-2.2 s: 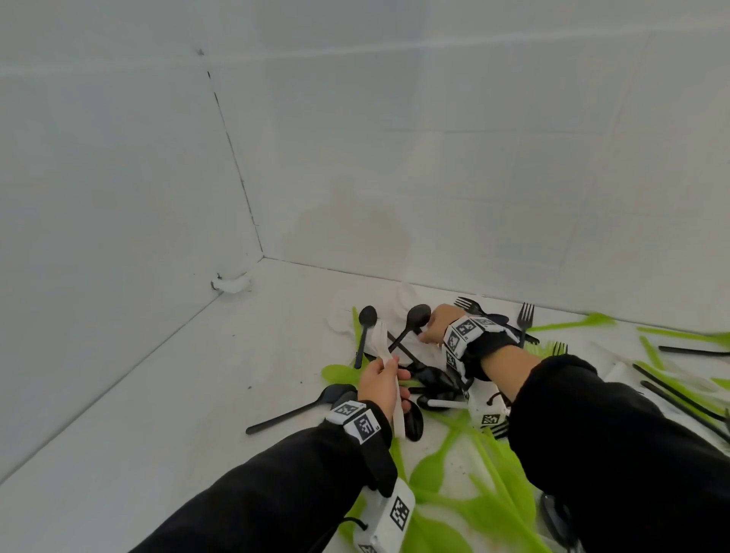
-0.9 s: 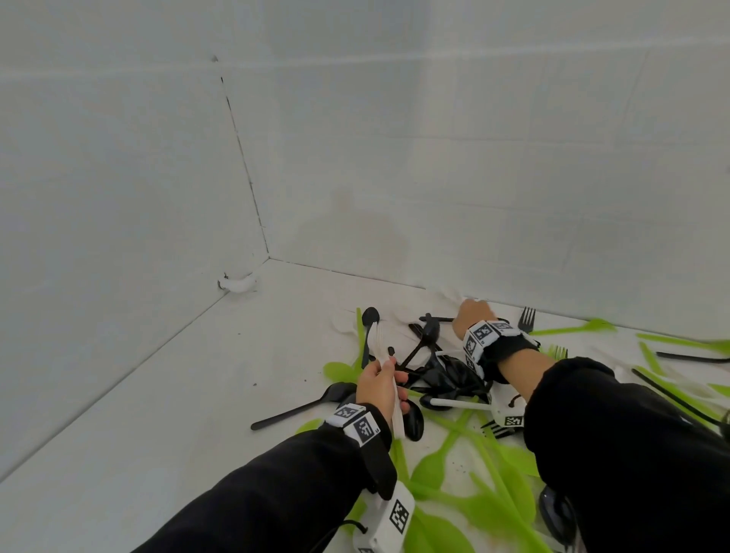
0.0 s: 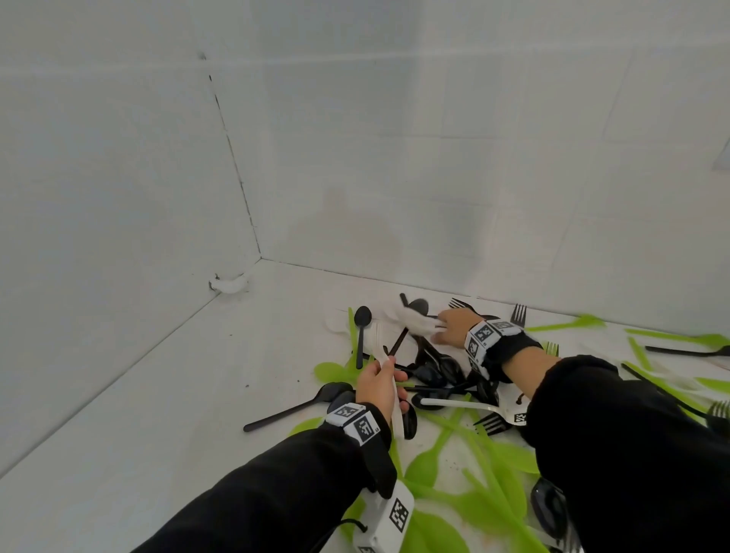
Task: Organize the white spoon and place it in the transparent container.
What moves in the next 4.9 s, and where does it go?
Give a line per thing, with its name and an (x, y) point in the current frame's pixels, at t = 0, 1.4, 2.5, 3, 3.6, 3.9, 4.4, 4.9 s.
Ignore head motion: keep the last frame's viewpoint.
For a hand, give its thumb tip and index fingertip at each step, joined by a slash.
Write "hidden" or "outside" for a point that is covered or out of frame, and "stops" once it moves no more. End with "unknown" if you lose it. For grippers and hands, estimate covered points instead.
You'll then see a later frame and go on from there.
bunch of white plastic cutlery: (389, 382) (398, 376) (430, 383) (440, 384) stops
left hand: (390, 360)/(399, 363) (400, 357)/(407, 360) (430, 366)/(442, 366) (437, 369)/(456, 372) (432, 378)/(445, 378) (436, 377)/(449, 380) (434, 376)/(446, 374) (438, 371)/(444, 373)
right hand: (430, 336)/(442, 334) (423, 329)/(430, 328) (475, 332)/(472, 348) (452, 379)/(446, 374) (466, 379)/(457, 379) (442, 382)/(439, 374) (436, 375)/(440, 381) (445, 381)/(458, 397)

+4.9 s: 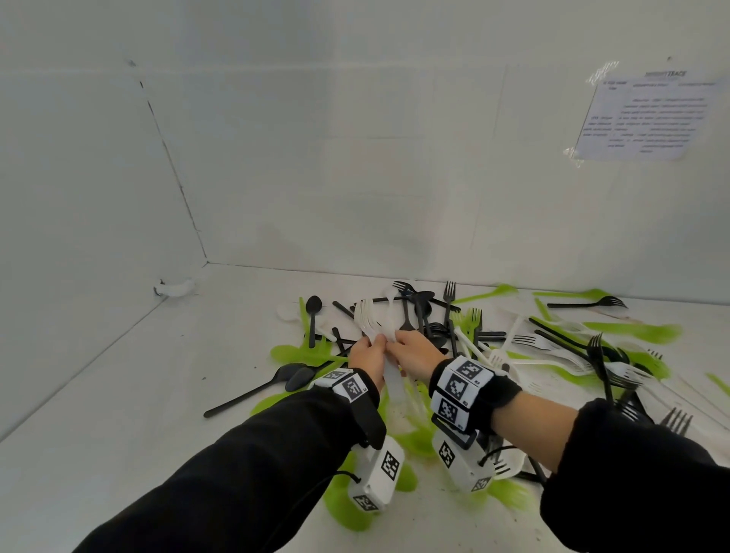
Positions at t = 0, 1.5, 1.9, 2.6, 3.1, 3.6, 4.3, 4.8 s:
bunch of white plastic cutlery: (384, 348) (360, 343) (352, 343) (313, 352) (313, 354) (297, 364) (283, 368) (290, 367)
black plastic spoon: (313, 319) (313, 319) (313, 319) (313, 308) (326, 305) (330, 299) (336, 292) (336, 292)
left hand: (381, 339)/(387, 341) (364, 338)/(368, 337) (357, 340)/(361, 340) (317, 347)/(319, 344) (316, 348)/(318, 346) (303, 356)/(306, 359) (286, 360)/(289, 361) (294, 361)/(299, 363)
right hand: (387, 345)/(397, 354) (390, 309)/(386, 303) (386, 292)/(390, 285) (313, 327)/(319, 324) (319, 314)/(326, 310) (308, 283)/(313, 301) (299, 321)/(306, 320) (319, 299)/(325, 296)

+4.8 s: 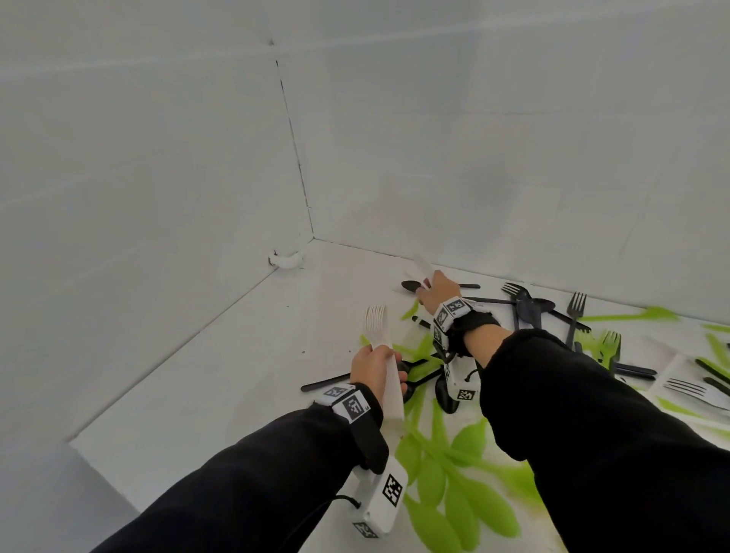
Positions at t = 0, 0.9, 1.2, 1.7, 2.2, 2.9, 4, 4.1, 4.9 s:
bunch of white plastic cutlery: (386, 360) (394, 358) (415, 364) (509, 375) (607, 427) (677, 469) outside outside outside
left hand: (390, 355)/(395, 359) (398, 352)/(401, 353) (419, 355)/(422, 361) (506, 366)/(515, 369) (614, 419)/(611, 407) (684, 460)/(669, 442) outside outside outside
right hand: (421, 293)/(427, 289) (435, 299)/(440, 311) (473, 289)/(481, 297) (528, 377)/(524, 371) (644, 417)/(635, 422) (715, 474)/(709, 453) outside outside outside

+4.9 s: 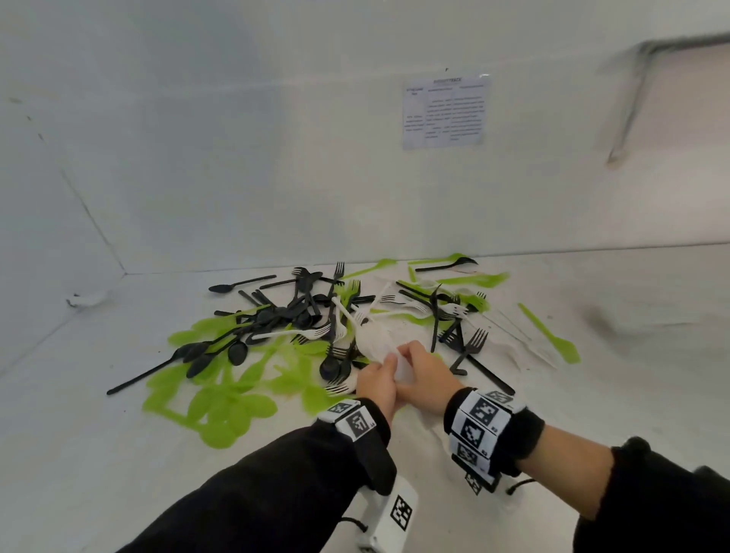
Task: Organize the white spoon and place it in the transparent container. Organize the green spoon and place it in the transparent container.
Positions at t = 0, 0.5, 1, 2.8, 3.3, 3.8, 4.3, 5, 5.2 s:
bunch of white plastic cutlery: (386, 351) (503, 328) (688, 287) (649, 322) (637, 323) (639, 316) (642, 320) (648, 336) (645, 336)
transparent plastic container: (641, 326) (641, 326) (641, 326) (644, 337) (645, 336) (644, 324) (650, 326) (659, 340) (659, 341)
left hand: (391, 358)/(400, 365) (502, 342)/(518, 336) (681, 331)/(608, 285) (661, 344)/(590, 285) (656, 344)/(590, 286) (659, 347)/(591, 287) (657, 349)/(594, 291) (647, 348)/(599, 293) (643, 338)/(596, 293)
right hand: (385, 376)/(395, 351) (502, 338)/(500, 322) (702, 295)/(676, 279) (659, 327)/(633, 314) (647, 324)/(627, 309) (636, 322)/(612, 298) stops

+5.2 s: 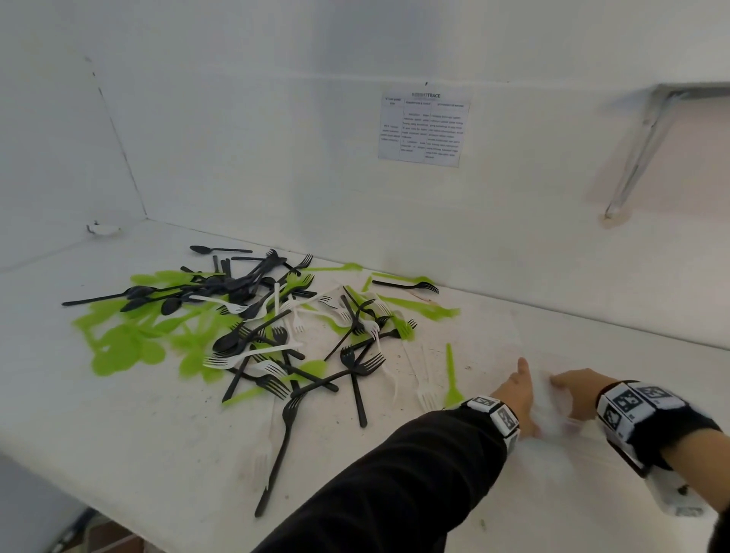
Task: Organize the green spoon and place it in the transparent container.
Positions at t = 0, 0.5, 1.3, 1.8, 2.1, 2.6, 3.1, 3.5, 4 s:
transparent plastic container: (565, 433) (517, 408) hidden hidden hidden hidden hidden hidden hidden
bunch of green plastic spoons: hidden hidden (311, 357) (299, 277) (247, 288) (204, 292) (243, 303) (237, 300) (216, 307)
green plastic fork: hidden hidden hidden hidden (184, 314) (175, 273) (249, 293) hidden hidden
left hand: (536, 421)/(513, 356) (497, 401)/(504, 370) (173, 345)/(203, 333) (196, 341)/(202, 335) (174, 311)/(177, 309) (172, 295)/(177, 300) (168, 331)/(177, 300) (164, 307)/(198, 301) (169, 267)/(180, 268)
right hand: (552, 403)/(545, 365) (510, 343)/(501, 342) (312, 351)/(312, 346) (295, 249)/(289, 243) (227, 286)/(243, 271) (179, 274)/(193, 278) (230, 295)/(225, 299) (221, 302)/(227, 311) (214, 322)/(218, 316)

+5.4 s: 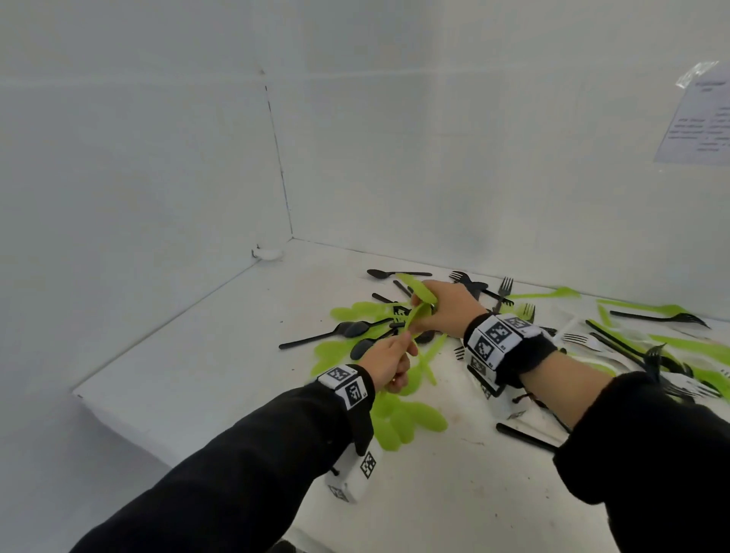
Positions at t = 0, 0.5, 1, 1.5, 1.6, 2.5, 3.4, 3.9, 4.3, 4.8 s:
bunch of green plastic spoons: (419, 306) (420, 299) (376, 334) (370, 333) (370, 333) (374, 343) (355, 335) (372, 345) (351, 345) (354, 359)
left hand: (405, 328)/(412, 354) (376, 329)/(388, 346) (370, 325)/(379, 337) (365, 327)/(377, 334) (370, 327)/(379, 336) (367, 338)/(384, 346) (351, 337)/(364, 336) (364, 342)/(377, 349) (353, 335)/(366, 354) (353, 344)/(369, 354)
right hand: (410, 328)/(410, 305) (409, 301)/(402, 295) (372, 331)/(381, 340) (378, 329)/(374, 339) (380, 331)/(375, 337) (369, 340)/(375, 343) (366, 443)/(378, 413) (393, 347)/(382, 335) (393, 351)/(384, 347) (362, 334)/(375, 314)

